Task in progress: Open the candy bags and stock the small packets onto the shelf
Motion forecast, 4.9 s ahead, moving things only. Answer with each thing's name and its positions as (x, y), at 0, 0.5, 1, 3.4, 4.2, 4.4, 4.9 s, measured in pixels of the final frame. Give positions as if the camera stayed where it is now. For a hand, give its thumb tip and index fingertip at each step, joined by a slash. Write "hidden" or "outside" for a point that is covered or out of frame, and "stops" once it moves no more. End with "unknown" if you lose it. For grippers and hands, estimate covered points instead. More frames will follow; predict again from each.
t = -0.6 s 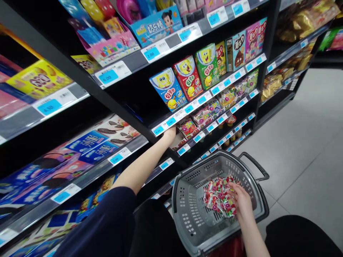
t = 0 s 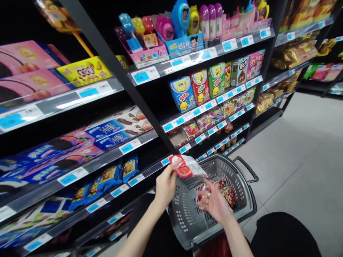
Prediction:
red and white candy bag: (188, 168) (184, 211) (190, 213) (196, 209) (193, 213) stops
left hand: (176, 170)/(179, 167) (165, 218)/(175, 201) (182, 213)/(182, 212) (185, 208)/(185, 215) (181, 210)/(183, 205) (181, 211)/(182, 202) (182, 209)/(183, 205)
right hand: (216, 184)/(203, 181) (198, 219)/(198, 195) (201, 213)/(199, 210) (209, 204)/(214, 212) (207, 210)/(210, 207) (206, 211)/(211, 204) (206, 211)/(209, 207)

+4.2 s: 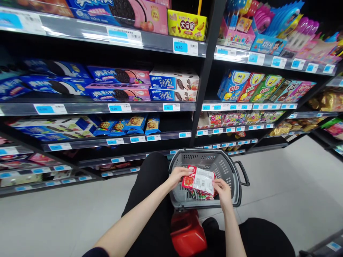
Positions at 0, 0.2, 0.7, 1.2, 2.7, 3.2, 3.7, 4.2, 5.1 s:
red and white candy bag: (199, 180) (198, 179) (200, 179) (200, 178) (207, 185) (212, 187) (214, 184) hidden hidden
red and white candy bag: hidden hidden hidden hidden hidden hidden hidden (219, 145) (196, 179)
left hand: (192, 174)/(192, 171) (191, 175)/(191, 169) (192, 174)/(192, 172) (189, 172)/(190, 170) (192, 184)/(196, 178) (214, 119)/(213, 115) (216, 114)/(215, 113) (210, 138)/(211, 137) (192, 182)/(194, 172)
right hand: (212, 182)/(213, 182) (211, 183)/(215, 180) (211, 182)/(212, 182) (210, 182)/(213, 181) (217, 186)/(217, 189) (216, 188)/(215, 193) (217, 186)/(216, 188) (222, 168)/(211, 166) (208, 187)/(206, 175)

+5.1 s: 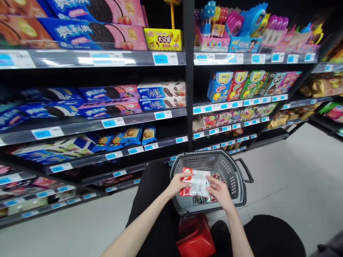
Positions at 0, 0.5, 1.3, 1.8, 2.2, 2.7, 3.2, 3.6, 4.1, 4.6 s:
left hand: (192, 186)/(193, 176) (191, 179)/(190, 178) (191, 179)/(188, 179) (184, 180)/(192, 174) (191, 176)/(192, 182) (192, 178)/(185, 188) (188, 173)/(193, 176) (191, 181)/(191, 169) (192, 180)/(192, 175) (189, 178)/(189, 175)
right hand: (207, 189)/(205, 177) (204, 190)/(204, 178) (208, 180)/(208, 183) (212, 183)/(210, 178) (211, 180)/(212, 185) (214, 179)/(216, 187) (213, 182)/(210, 182) (209, 186)/(211, 182) (209, 184)/(211, 180) (210, 184)/(210, 184)

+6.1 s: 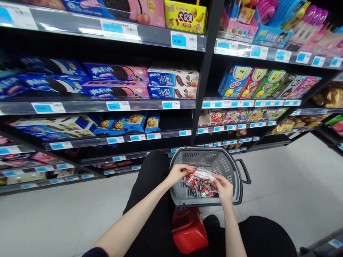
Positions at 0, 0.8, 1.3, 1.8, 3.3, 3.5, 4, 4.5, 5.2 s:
red and white candy bag: (202, 175) (199, 187) (212, 184) (220, 183) hidden hidden hidden hidden hidden
red and white candy bag: hidden hidden hidden (214, 112) (196, 175) (196, 175) (197, 177) (201, 174) (203, 180)
left hand: (191, 173)/(193, 171) (189, 182)/(189, 180) unknown
right hand: (214, 178)/(213, 177) (210, 184)/(209, 187) (218, 184)/(215, 186) (214, 179)/(213, 182) (205, 180)/(204, 173) (206, 178)/(202, 176) (209, 177)/(211, 180) (213, 179)/(212, 173) (214, 177)/(217, 186)

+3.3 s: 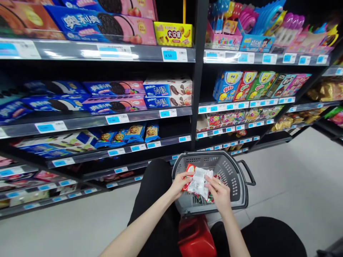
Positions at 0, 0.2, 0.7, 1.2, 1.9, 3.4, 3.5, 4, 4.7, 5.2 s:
red and white candy bag: (198, 181) (198, 181) (199, 183) (203, 180) (206, 185) (201, 182) (201, 182) (201, 182) (201, 179) (201, 184)
left hand: (194, 178)/(195, 174) (194, 178)/(192, 178) (194, 178)/(191, 177) (191, 183)/(198, 175) (197, 181)/(190, 189) (195, 180)/(191, 165) (195, 180)/(195, 171) (192, 181)/(195, 177) (191, 173)/(194, 169) (194, 176)/(195, 176)
right hand: (208, 185)/(206, 178) (208, 183)/(204, 182) (211, 182)/(214, 184) (215, 184)/(215, 177) (217, 181)/(220, 190) (212, 187)/(214, 178) (212, 186)/(214, 181) (214, 186)/(213, 185) (214, 184)/(219, 174) (211, 182)/(210, 180)

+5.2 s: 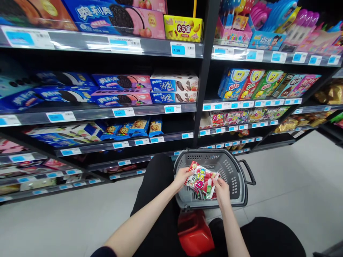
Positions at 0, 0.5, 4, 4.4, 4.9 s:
red and white candy bag: (202, 179) (203, 179) (220, 178) hidden hidden
red and white candy bag: hidden hidden (222, 119) (224, 164) (247, 215)
left hand: (196, 172)/(197, 171) (196, 172)/(197, 172) (217, 118)/(217, 119) (219, 161)/(213, 159) (203, 194)/(214, 176)
right hand: (212, 178)/(211, 177) (214, 178)/(213, 177) (214, 172)/(211, 173) (252, 185)/(241, 167) (284, 243)/(275, 200)

